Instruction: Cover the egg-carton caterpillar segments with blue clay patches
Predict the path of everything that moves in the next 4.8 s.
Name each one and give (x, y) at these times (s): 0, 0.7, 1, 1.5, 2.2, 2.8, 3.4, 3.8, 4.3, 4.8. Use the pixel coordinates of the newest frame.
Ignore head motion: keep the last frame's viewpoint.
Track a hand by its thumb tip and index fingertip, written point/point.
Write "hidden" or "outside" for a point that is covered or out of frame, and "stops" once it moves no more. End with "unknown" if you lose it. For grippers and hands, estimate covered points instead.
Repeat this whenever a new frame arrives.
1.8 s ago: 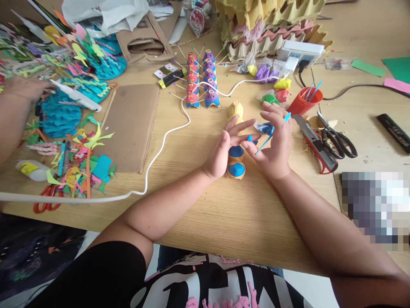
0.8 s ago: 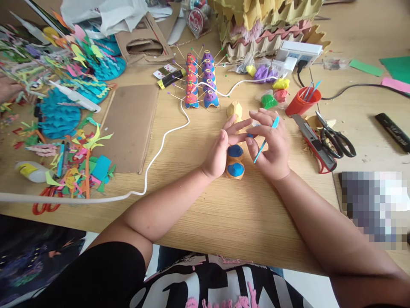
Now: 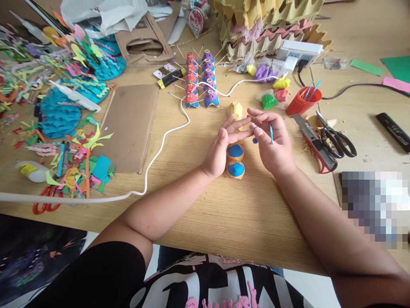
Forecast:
thin blue sculpting tool: (271, 133) (268, 133) (268, 137) (266, 131) (276, 129) (262, 134) (268, 132) (274, 130) (267, 125) (260, 131)
small bag of blue clay: (257, 135) (257, 131) (257, 131) (260, 131) (272, 118) stops
small piece of blue clay: hidden hidden hidden (251, 135) hidden hidden hidden (258, 121) (248, 125) (247, 122)
right hand: (253, 133)/(252, 121) (250, 134)/(253, 127) (254, 130)/(254, 127) (239, 142)/(245, 123) (267, 120)/(265, 116) (254, 124)/(252, 126) (260, 119)/(259, 126) (261, 121)/(266, 123) (251, 121)/(254, 123) (245, 126)/(246, 125)

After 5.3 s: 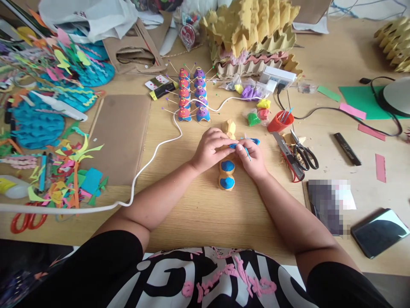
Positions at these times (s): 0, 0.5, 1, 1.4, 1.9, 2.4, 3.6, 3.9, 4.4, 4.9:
thin blue sculpting tool: (247, 152) (249, 153) (249, 154) (247, 154) (246, 155) (247, 155) (248, 155) (252, 152) (250, 148) (254, 147)
small piece of blue clay: (233, 145) (233, 145) (232, 143) (232, 142) (231, 144) (233, 144) (236, 145) (237, 145) (237, 147) (244, 141)
left hand: (236, 149)/(237, 144) (236, 151)/(237, 139) (232, 143)/(233, 143) (229, 140)/(232, 143) (233, 148)/(231, 144) (234, 147)/(233, 144) (224, 153)/(241, 143) stops
right hand: (236, 144)/(237, 153) (236, 142)/(237, 154) (237, 145)/(233, 152) (235, 144)/(233, 152) (234, 146)/(233, 154) (235, 145)/(235, 155) (235, 144)/(238, 154) (239, 142)/(246, 150) (229, 149)/(242, 149) (239, 142)/(246, 147)

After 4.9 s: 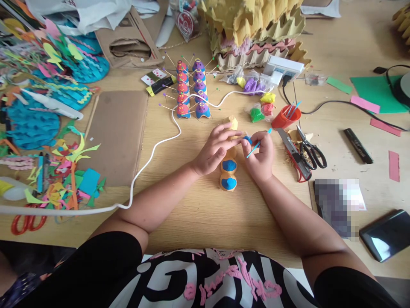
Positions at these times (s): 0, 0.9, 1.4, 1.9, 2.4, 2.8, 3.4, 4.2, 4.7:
thin blue sculpting tool: (258, 145) (251, 151) (260, 149) (255, 144) (255, 150) (249, 150) (255, 146) (250, 151) (250, 149)
small piece of blue clay: (247, 139) (239, 143) (248, 140) (242, 141) (242, 143) (238, 146) (240, 143) stops
left hand: (224, 153)/(245, 141) (218, 152)/(242, 142) (219, 152)/(245, 141) (219, 150)/(243, 143) (220, 149)/(244, 143) (223, 153)/(243, 148) (220, 150)/(242, 148) (232, 146)/(239, 144) (222, 141)/(242, 143)
right hand: (241, 140)/(249, 145) (235, 148)/(234, 140) (242, 144)/(245, 140) (237, 146)/(242, 134) (239, 147)/(238, 143) (236, 148)/(234, 142) (241, 143)/(239, 137) (236, 149)/(233, 143) (237, 147)/(234, 140)

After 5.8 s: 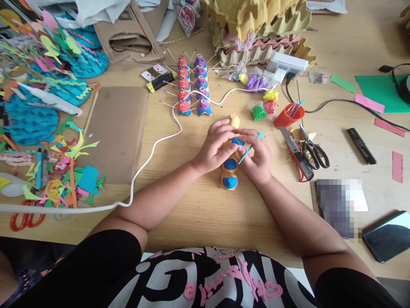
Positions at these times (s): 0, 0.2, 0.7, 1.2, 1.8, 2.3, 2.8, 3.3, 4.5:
left hand: (236, 146)/(236, 141) (234, 142)/(234, 143) (236, 145)/(234, 143) (234, 144)/(231, 148) (235, 143)/(232, 148) (236, 142)/(233, 144) (234, 141)/(232, 145) (232, 138)/(230, 146) (232, 140)/(226, 146)
right hand: (236, 148)/(233, 141) (237, 147)/(235, 137) (237, 146)/(238, 145) (239, 146)/(240, 148) (242, 143)/(239, 148) (245, 140)/(241, 149) (243, 141)/(242, 150) (240, 141)/(238, 148) (233, 142)/(238, 151)

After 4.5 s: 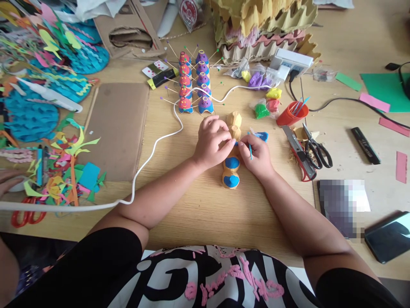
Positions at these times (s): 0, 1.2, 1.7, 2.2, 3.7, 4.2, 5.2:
yellow egg-carton caterpillar strip: (233, 152) (233, 152) (233, 152) (236, 146) (235, 139) stops
left hand: (234, 139)/(227, 144) (234, 139)/(226, 147) (232, 135)/(227, 144) (227, 128)/(229, 136) (238, 135)/(239, 137) (238, 137)/(240, 138) (235, 133)/(237, 137)
right hand: (235, 141)/(240, 150) (234, 141)/(243, 153) (228, 147)/(235, 142) (233, 142)/(235, 137) (235, 148)/(236, 136) (234, 148)/(237, 139) (243, 141)/(247, 144)

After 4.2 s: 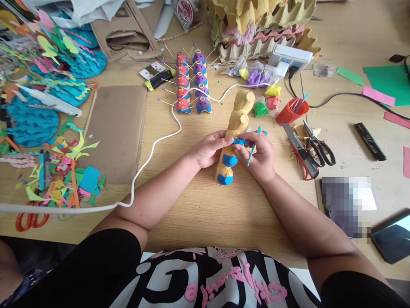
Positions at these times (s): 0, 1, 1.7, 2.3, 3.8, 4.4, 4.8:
small piece of blue clay: (240, 142) (234, 140) (234, 137) (235, 138) (235, 138) (231, 141) (233, 143)
left hand: (235, 136)/(239, 137) (233, 133)/(235, 136) (231, 130)/(234, 136) (227, 123)/(238, 131) (231, 128)/(237, 131) (224, 119)/(239, 132) (236, 134)/(236, 132)
right hand: (232, 148)/(236, 139) (241, 140)/(246, 144) (246, 137)/(248, 143) (240, 140)/(246, 143) (241, 138)/(246, 142) (238, 141)/(248, 142) (236, 139)/(247, 142)

